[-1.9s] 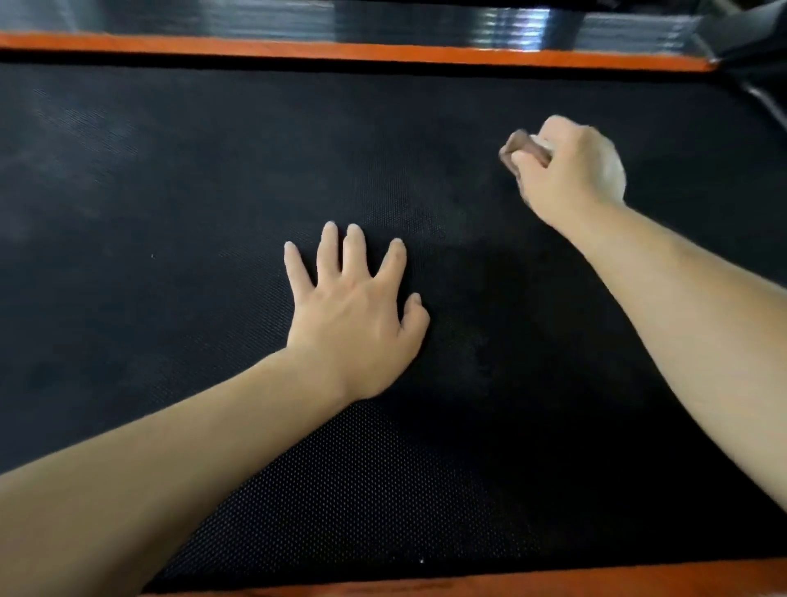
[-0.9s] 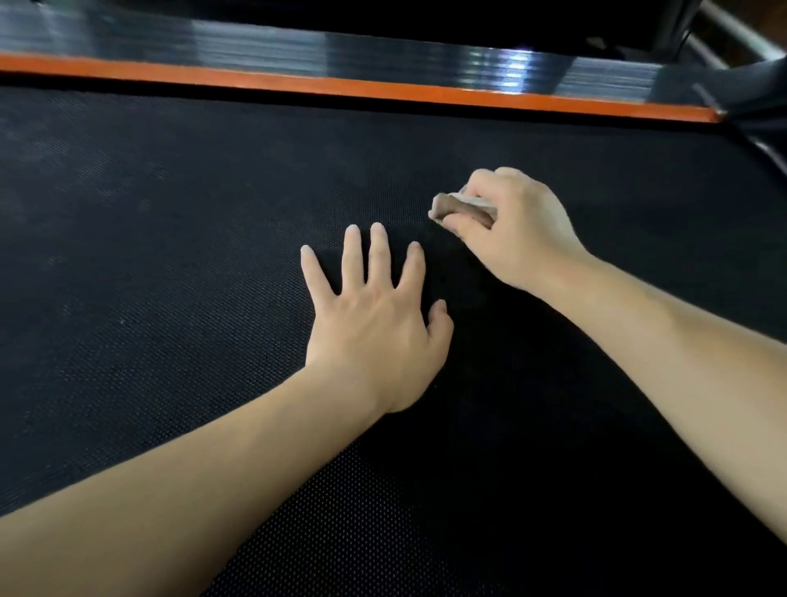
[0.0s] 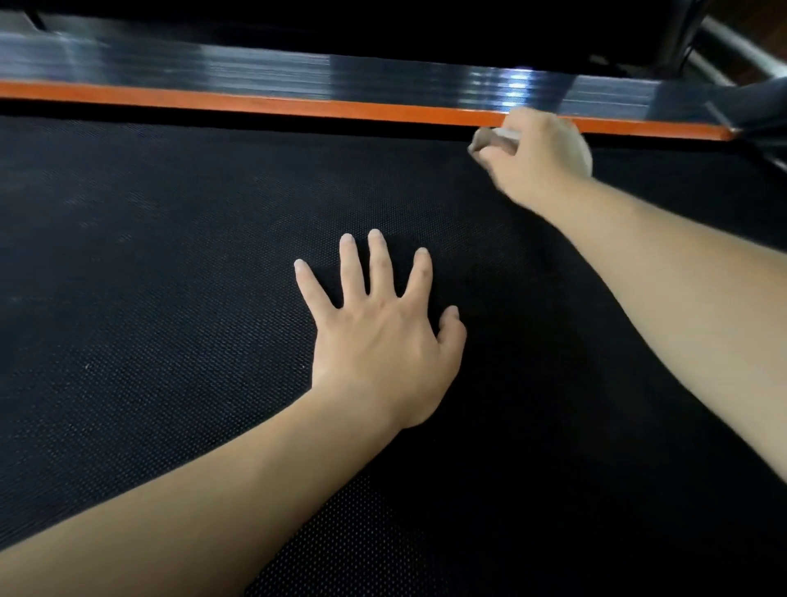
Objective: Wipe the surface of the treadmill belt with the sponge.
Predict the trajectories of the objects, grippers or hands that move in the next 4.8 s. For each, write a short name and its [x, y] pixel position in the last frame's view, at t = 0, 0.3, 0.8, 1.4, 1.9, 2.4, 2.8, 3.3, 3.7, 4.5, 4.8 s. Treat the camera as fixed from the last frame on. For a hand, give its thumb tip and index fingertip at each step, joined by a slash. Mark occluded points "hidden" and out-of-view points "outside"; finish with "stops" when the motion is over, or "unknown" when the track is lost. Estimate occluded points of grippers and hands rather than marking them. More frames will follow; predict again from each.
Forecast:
small brown-gray cleaning sponge: [494, 143] [474, 141] [552, 152] [563, 207] [591, 228] [578, 311] [578, 366] [630, 466] [677, 579] outside outside
left hand: [452, 304]/[419, 242] [452, 303]/[418, 240] [453, 305]/[418, 242] [450, 304]/[417, 242] [450, 305]/[416, 244] [448, 304]/[415, 245] [448, 305]/[415, 249] [482, 363]/[452, 303] [514, 436]/[477, 343] [531, 444]/[510, 362] [582, 408]/[551, 334]
right hand: [483, 143]/[503, 146] [465, 142]/[486, 144] [540, 154]/[561, 159] [548, 212]/[579, 222] [575, 221]/[610, 244] [556, 317]/[591, 282] [583, 362]/[624, 394] [620, 466]/[658, 488] [690, 595]/[689, 583] outside outside

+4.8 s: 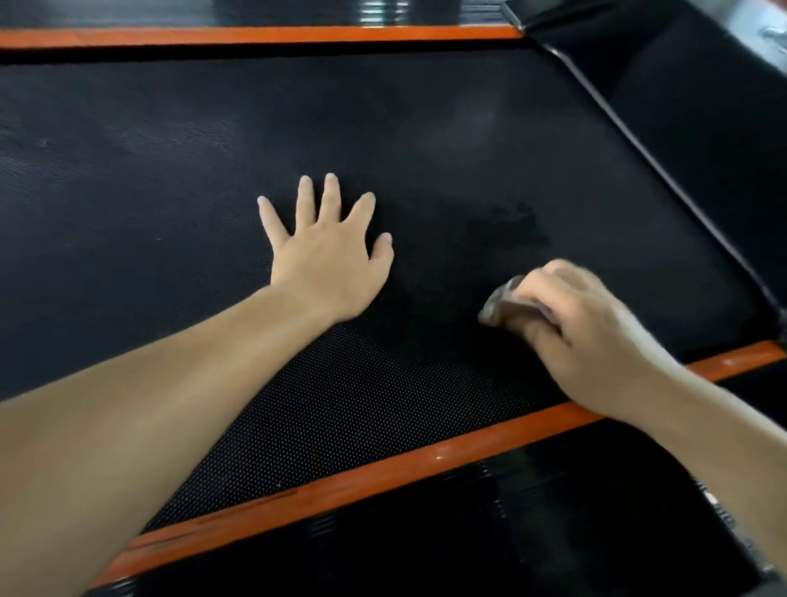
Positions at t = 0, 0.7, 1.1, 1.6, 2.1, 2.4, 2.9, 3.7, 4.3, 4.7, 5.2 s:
small brown-gray cleaning sponge: [514, 308] [484, 183] [455, 181] [430, 157] [434, 93] [405, 114] [423, 52] [475, 61] [497, 108] [542, 133] [537, 199]
left hand: [382, 235]/[364, 193] [386, 235]/[366, 189] [387, 220]/[365, 193] [386, 210]/[358, 162] [387, 210]/[359, 163] [386, 210]/[358, 163] [387, 211]/[360, 161] [388, 211]/[360, 165] [388, 210]/[359, 164] [387, 209]/[358, 166] [386, 212]/[371, 172]
right hand: [505, 309]/[494, 316] [480, 183]/[498, 191] [451, 181]/[464, 184] [427, 162]/[442, 165] [430, 93]/[442, 94] [399, 117]/[412, 120] [421, 47]/[432, 50] [468, 64]/[485, 65] [492, 113]/[508, 117] [534, 136]/[548, 145] [528, 205]/[549, 211]

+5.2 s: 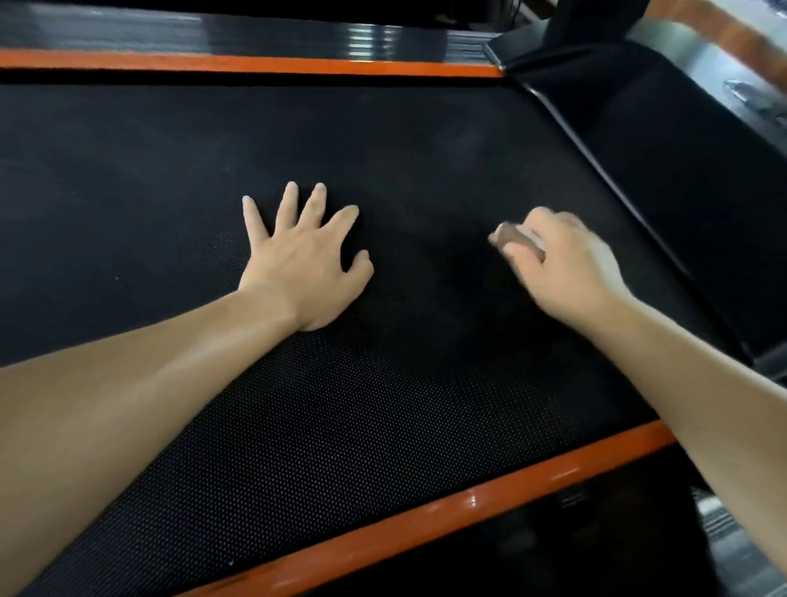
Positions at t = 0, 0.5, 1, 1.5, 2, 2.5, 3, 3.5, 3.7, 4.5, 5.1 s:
small brown-gray cleaning sponge: [516, 240] [537, 335] [623, 319] [640, 331] [603, 327] [608, 258] [548, 207] [509, 194] [526, 134] [485, 93] [510, 86]
left hand: [364, 251]/[349, 207] [459, 314]/[439, 257] [463, 316]/[439, 260] [460, 315]/[438, 260] [460, 313]/[439, 259] [465, 312]/[443, 258] [464, 315]/[438, 261] [458, 221]/[431, 180] stops
right hand: [507, 246]/[529, 252] [523, 344]/[536, 344] [614, 317]/[649, 330] [636, 327]/[640, 312] [590, 337]/[617, 325] [611, 262]/[630, 247] [536, 217]/[556, 201] [491, 209]/[495, 195] [513, 142]/[523, 127] [477, 98]/[488, 90] [509, 86]/[516, 83]

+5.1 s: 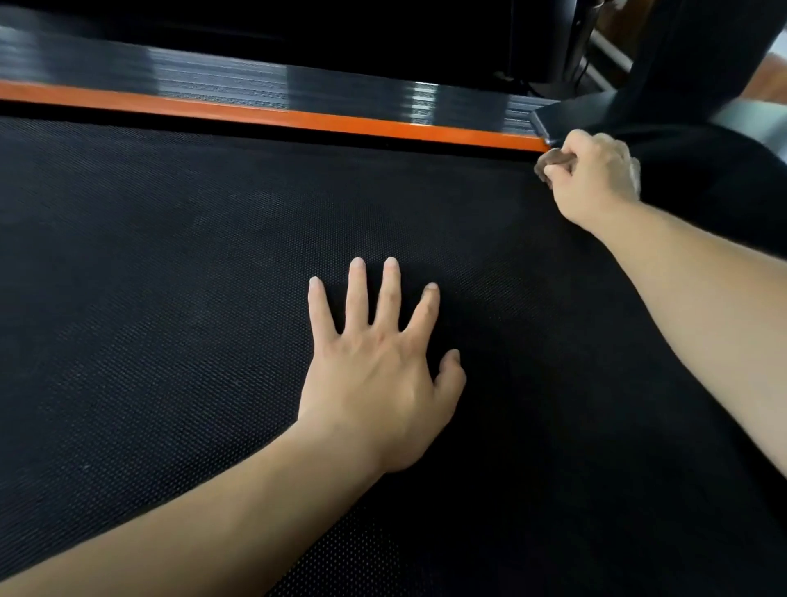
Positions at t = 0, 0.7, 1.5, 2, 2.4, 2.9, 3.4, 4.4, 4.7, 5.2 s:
small brown-gray cleaning sponge: [556, 165] [712, 413] outside outside outside hidden hidden hidden hidden hidden
left hand: [456, 349]/[431, 278] [453, 347]/[427, 279] [412, 380]/[398, 329] outside outside unknown
right hand: [554, 165]/[564, 161] [712, 414]/[732, 431] outside outside outside unknown

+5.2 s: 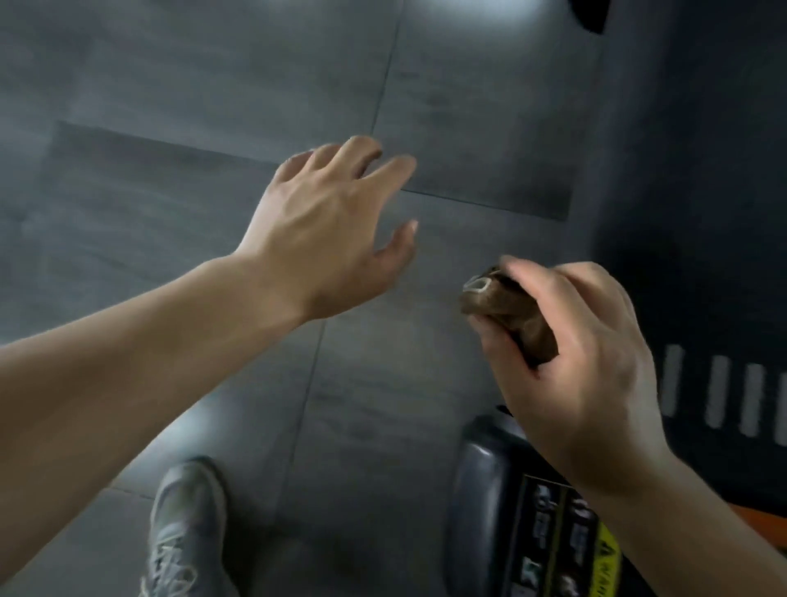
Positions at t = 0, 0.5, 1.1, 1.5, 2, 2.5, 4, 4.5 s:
small brown-gray cleaning sponge: [507, 310] [108, 72] outside outside outside outside outside outside
left hand: [411, 220]/[401, 164] outside outside outside outside outside outside outside
right hand: [485, 315]/[513, 265] [68, 72]/[139, 29] outside outside outside outside outside outside

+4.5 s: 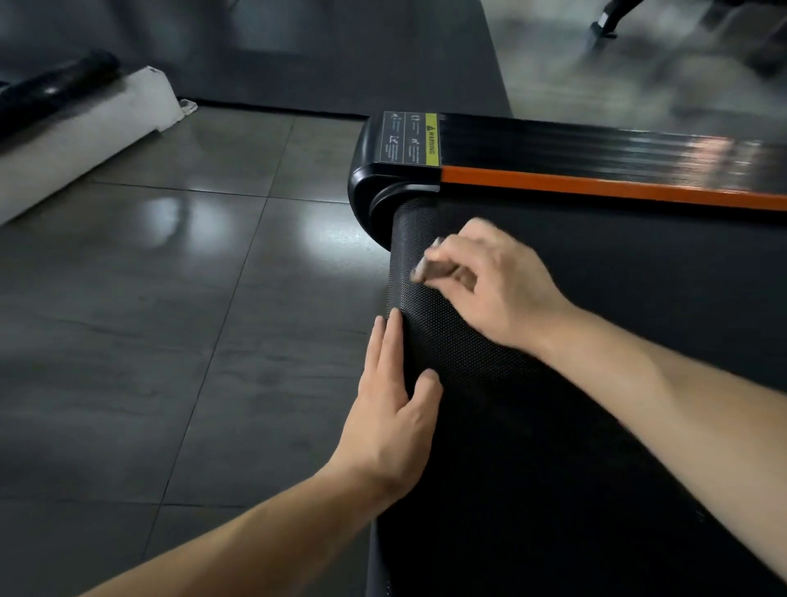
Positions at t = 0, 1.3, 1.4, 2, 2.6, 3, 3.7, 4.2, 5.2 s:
small brown-gray cleaning sponge: [439, 266] [502, 327] [467, 373] [466, 533] outside outside [373, 380] [387, 226] outside
left hand: [427, 367]/[391, 300] [421, 530]/[385, 429] [414, 539]/[383, 439] [404, 592]/[381, 487] [400, 583]/[376, 479] [398, 583]/[379, 476] [351, 421]/[379, 400] [382, 413]/[391, 382] [433, 491]/[393, 421]
right hand: [426, 283]/[427, 268] [483, 329]/[492, 319] [455, 377]/[457, 366] [464, 548]/[460, 518] outside outside [364, 396]/[368, 383] [378, 227]/[387, 215] outside/[545, 578]

